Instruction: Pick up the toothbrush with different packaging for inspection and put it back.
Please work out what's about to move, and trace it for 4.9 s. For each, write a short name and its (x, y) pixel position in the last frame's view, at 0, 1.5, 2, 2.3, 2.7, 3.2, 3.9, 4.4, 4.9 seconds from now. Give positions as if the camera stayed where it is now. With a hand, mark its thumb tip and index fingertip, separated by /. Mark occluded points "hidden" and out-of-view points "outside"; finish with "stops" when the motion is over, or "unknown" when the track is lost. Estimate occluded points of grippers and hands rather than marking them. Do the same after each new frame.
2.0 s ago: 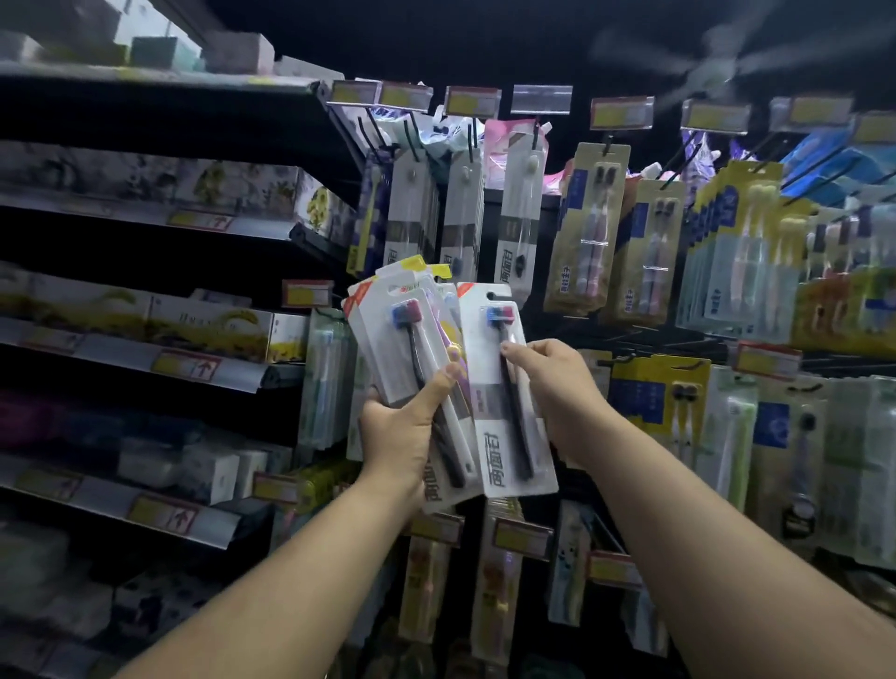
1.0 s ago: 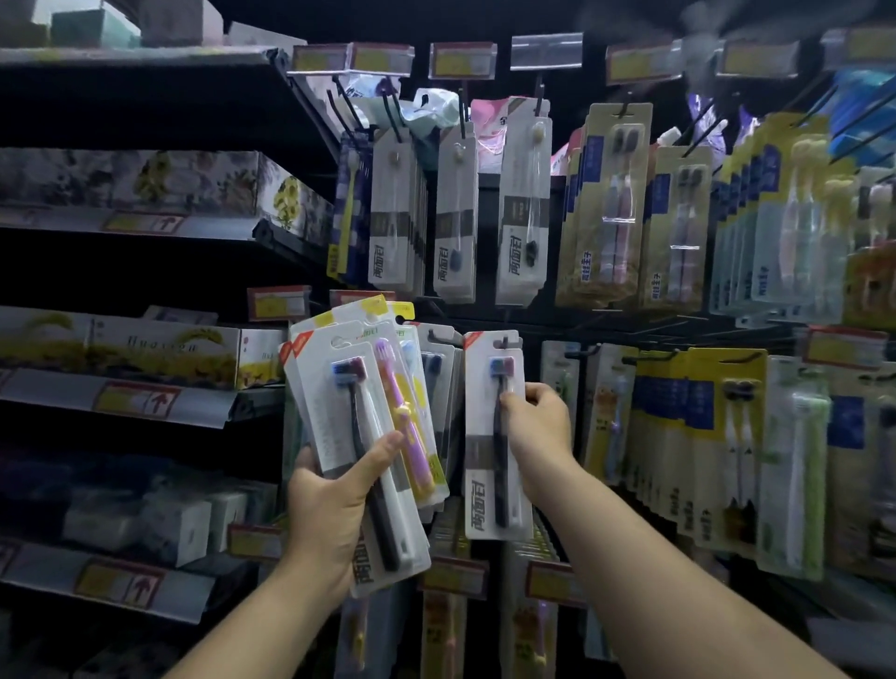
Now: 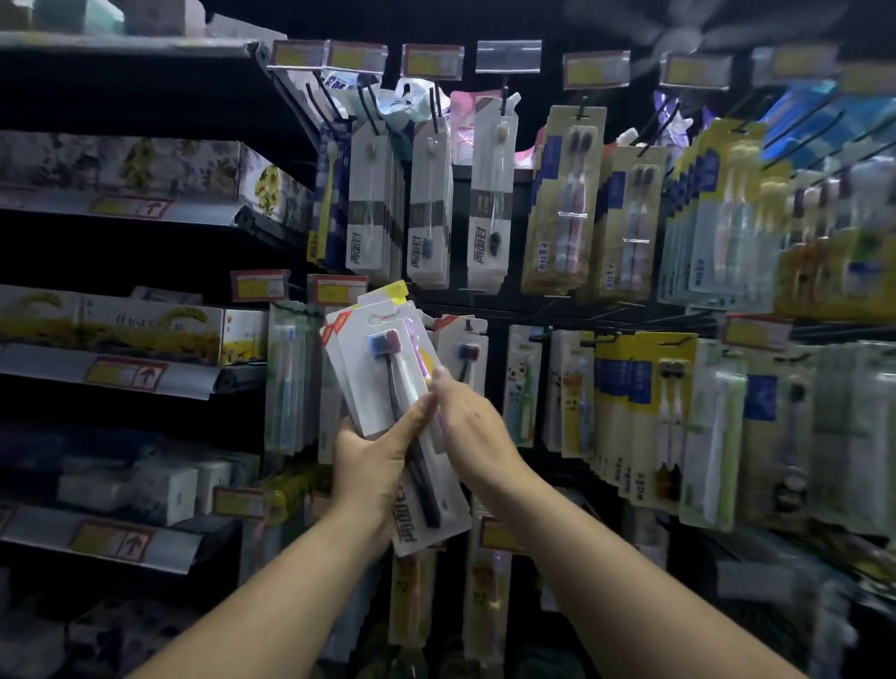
black and white toothbrush twin pack: (339, 361) (465, 405) (460, 405) (458, 390) stops
black and white toothbrush twin pack: (400, 427) (357, 423) (352, 433) (365, 431) (407, 450) (499, 578) outside outside outside
purple frog children's toothbrush pack: (420, 357) (394, 391) (387, 406) (401, 404) (447, 406) (540, 549) (541, 641) outside (517, 678)
blue frog children's toothbrush pack: hidden hidden hidden hidden hidden hidden hidden (463, 618) (461, 660)
left hand: (440, 397)/(405, 397) (411, 411)/(374, 396) (402, 432)/(364, 404) (416, 432)/(370, 402) (476, 445)/(396, 410) (542, 607)/(492, 553) outside/(483, 634) outside outside
right hand: (432, 369)/(410, 395) (469, 428)/(472, 404) (457, 428)/(459, 401) (435, 416)/(486, 391) (448, 422)/(447, 424) (515, 580)/(523, 565) (519, 668)/(515, 636) outside outside/(512, 672)

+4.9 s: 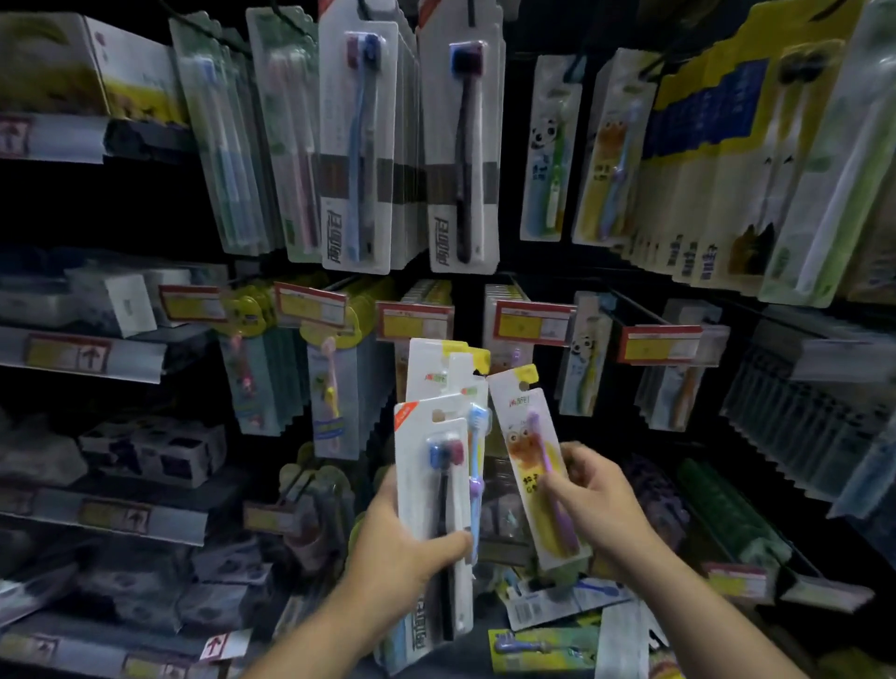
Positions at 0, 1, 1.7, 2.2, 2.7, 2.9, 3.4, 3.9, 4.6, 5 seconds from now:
black and white toothbrush twin pack: (435, 521) (436, 510) (406, 508) (399, 511) (410, 551) (404, 552) (416, 426) (474, 260) (476, 138) (456, 142)
purple frog children's toothbrush pack: (539, 469) (515, 404) (517, 397) (506, 402) (507, 387) stops
blue frog children's toothbrush pack: (476, 455) (474, 453) (435, 443) (425, 445) (446, 435) (438, 423) (416, 306) (386, 145) (373, 162) (351, 186)
yellow frog children's toothbrush pack: hidden hidden hidden hidden hidden hidden (326, 339) (329, 192) (300, 134) (276, 154)
left hand: (465, 547)/(444, 485) (478, 527)/(445, 475) (435, 516)/(422, 479) (426, 511)/(412, 476) (443, 554)/(420, 488) (434, 567)/(411, 489) (380, 401)/(378, 358) (436, 204)/(405, 213) (392, 179)/(368, 161) (369, 203)/(348, 186)
right hand: (542, 478)/(533, 465) (524, 399)/(514, 381) (528, 391)/(520, 391) (515, 410)/(516, 419) (405, 503)/(437, 482) (388, 516)/(435, 487) (393, 371)/(442, 352) (488, 197)/(501, 191) (466, 80)/(469, 80) (456, 118)/(509, 118)

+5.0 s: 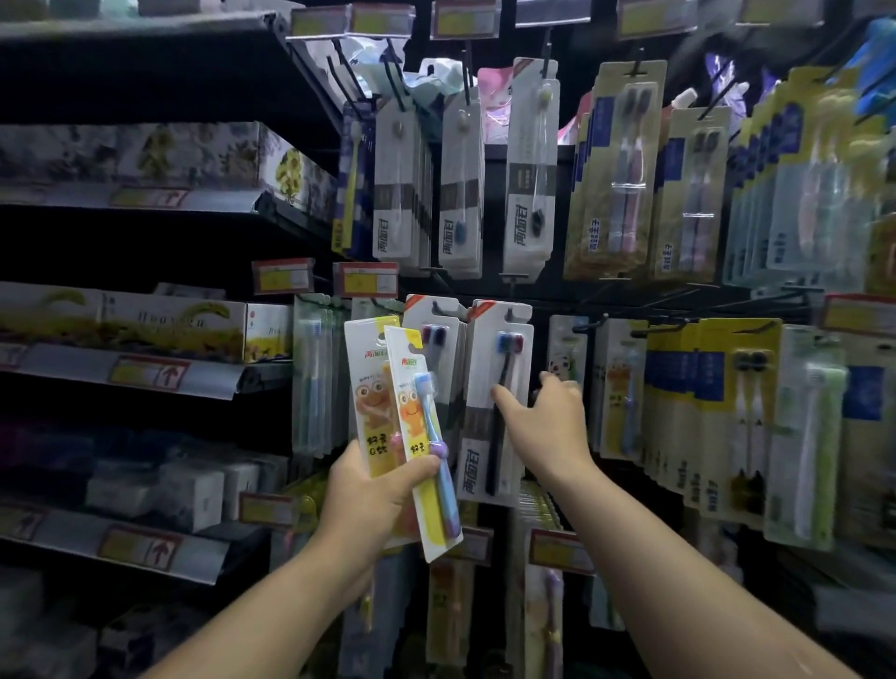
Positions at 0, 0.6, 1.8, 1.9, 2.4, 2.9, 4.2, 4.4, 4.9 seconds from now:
blue frog children's toothbrush pack: (424, 442) (429, 568) (451, 609) (452, 608) (462, 616) hidden hidden hidden hidden
yellow frog children's toothbrush pack: (374, 420) (374, 549) (367, 656) (375, 664) outside outside (444, 626) (442, 623) (448, 604)
pink frog children's toothbrush pack: hidden hidden (374, 534) (385, 540) (413, 569) (492, 670) (540, 634) (536, 633) (550, 640)
left hand: (438, 459)/(420, 439) (446, 593)/(424, 560) outside outside outside outside (466, 659)/(451, 654) (467, 661)/(448, 653) outside
right hand: (498, 382)/(535, 374) (433, 622)/(437, 584) (472, 655)/(473, 610) (466, 654)/(469, 616) (465, 669)/(474, 656) outside (561, 646)/(545, 649) (558, 645)/(543, 654) outside/(571, 661)

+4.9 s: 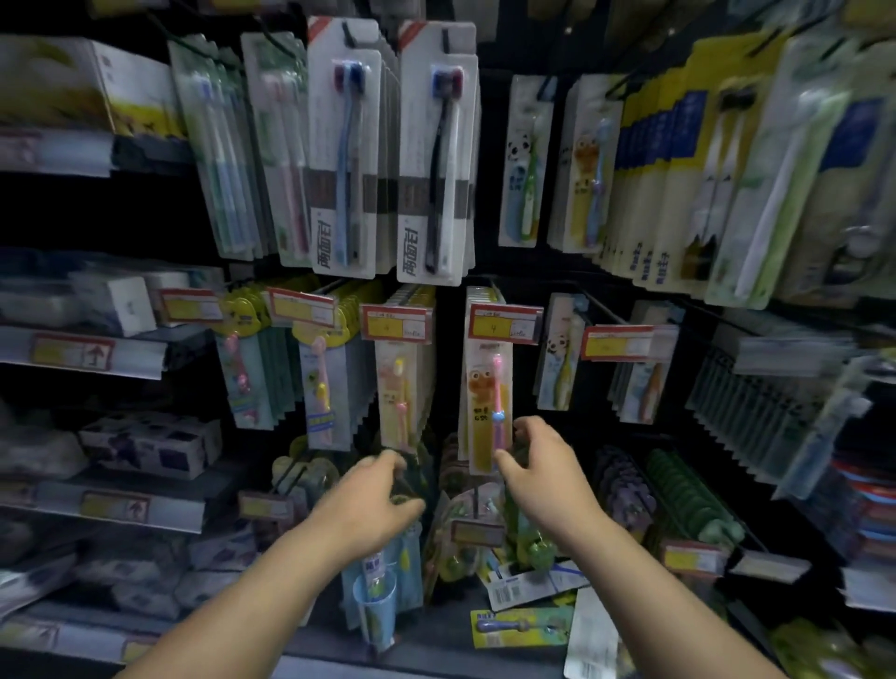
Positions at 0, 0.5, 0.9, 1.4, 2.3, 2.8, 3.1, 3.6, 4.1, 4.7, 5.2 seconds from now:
blue frog children's toothbrush pack: (591, 165) (591, 165) (591, 165) (589, 159) (607, 146) (658, 133) (690, 134) (666, 306) (597, 483) (581, 496) (584, 526)
blue panda children's toothbrush pack: hidden hidden hidden hidden hidden (621, 107) (639, 99) (592, 265) (542, 444) (536, 459) (465, 469)
left hand: (423, 499)/(401, 465) (561, 327)/(546, 320) (575, 177)/(567, 191) (575, 158)/(550, 174) (602, 109)/(599, 165) (666, 56)/(639, 150) (698, 55)/(663, 156) (657, 274)/(608, 289) (590, 507)/(568, 472) (576, 479)/(573, 476) (543, 498)/(528, 472)
right hand: (494, 445)/(508, 422) (582, 343)/(594, 301) (635, 165)/(616, 187) (583, 148)/(587, 174) (592, 95)/(573, 157) (643, 72)/(615, 133) (680, 68)/(645, 125) (655, 261)/(621, 267) (585, 448)/(561, 445) (579, 445)/(578, 456) (573, 485)/(556, 466)

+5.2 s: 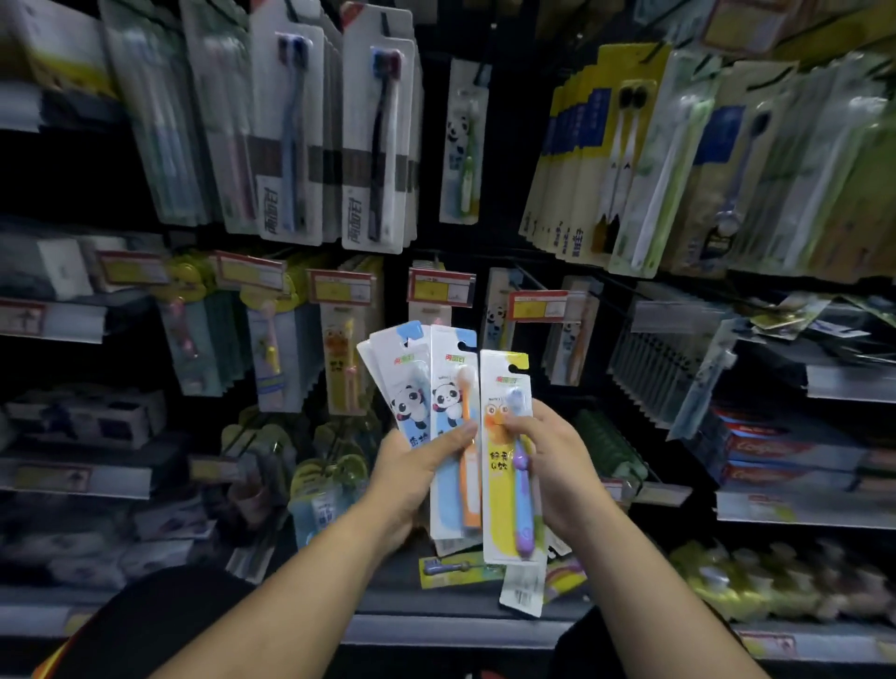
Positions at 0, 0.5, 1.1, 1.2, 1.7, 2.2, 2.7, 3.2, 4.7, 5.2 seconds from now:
blue frog children's toothbrush pack: (510, 456) (410, 428) (348, 357) (349, 360) (349, 363) (338, 361) stops
orange panda children's toothbrush pack: (455, 434) (315, 433) (270, 417) (268, 417) (269, 424) (346, 425) (525, 409) (547, 379) hidden hidden
blue panda children's toothbrush pack: (409, 413) (255, 413) (204, 403) (202, 401) (203, 404) (297, 405) (449, 412) (502, 378) (525, 368) (522, 348)
left hand: (474, 431)/(464, 415) (328, 430)/(324, 416) (283, 417)/(278, 399) (281, 415)/(275, 396) (282, 418)/(276, 401) (359, 434)/(353, 412) (471, 431)/(467, 424) (521, 388)/(507, 375) (489, 377)/(488, 370) (489, 377)/(486, 372)
right hand: (502, 425)/(489, 410) (407, 407)/(401, 393) (348, 334)/(344, 325) (349, 338)/(346, 328) (351, 345)/(362, 352) (361, 394)/(361, 408) (525, 378)/(524, 396) (548, 342)/(542, 342) (515, 344)/(508, 342) (523, 321)/(518, 327)

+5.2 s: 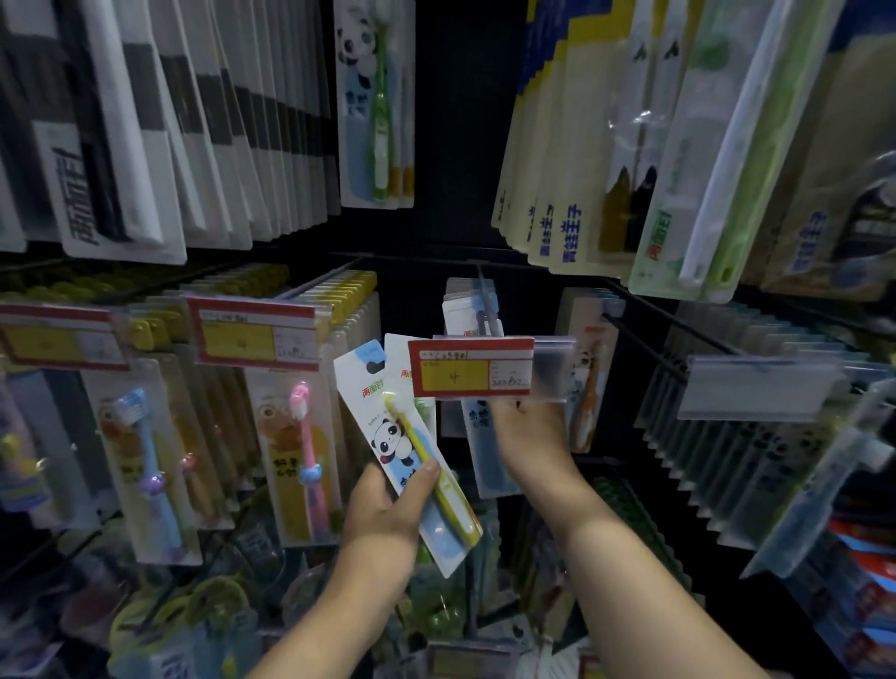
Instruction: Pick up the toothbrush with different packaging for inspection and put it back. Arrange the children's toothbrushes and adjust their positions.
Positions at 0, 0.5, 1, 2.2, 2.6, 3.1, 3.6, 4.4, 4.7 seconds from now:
blue panda children's toothbrush pack: (484, 413) (469, 313) (469, 313) hidden hidden hidden hidden hidden hidden
yellow panda children's toothbrush pack: (409, 456) (422, 457) (439, 465) (467, 311) hidden hidden hidden hidden hidden
green panda children's toothbrush pack: (407, 385) (433, 411) (429, 551) (430, 442) (463, 425) (471, 413) (471, 413) (471, 413) hidden
left hand: (429, 461)/(425, 451) (449, 471)/(431, 471) (457, 477)/(435, 484) (421, 459)/(429, 457) (439, 472)/(436, 448) (441, 480)/(430, 446) (461, 544)/(441, 457) (383, 37)/(355, 62) (346, 21)/(341, 84)
right hand: (489, 365)/(486, 370) (446, 443)/(448, 427) (468, 446)/(453, 441) (460, 404)/(450, 412) (487, 389)/(477, 384) (492, 412)/(490, 408) (507, 520)/(504, 430) (399, 62)/(414, 87) outside/(429, 72)

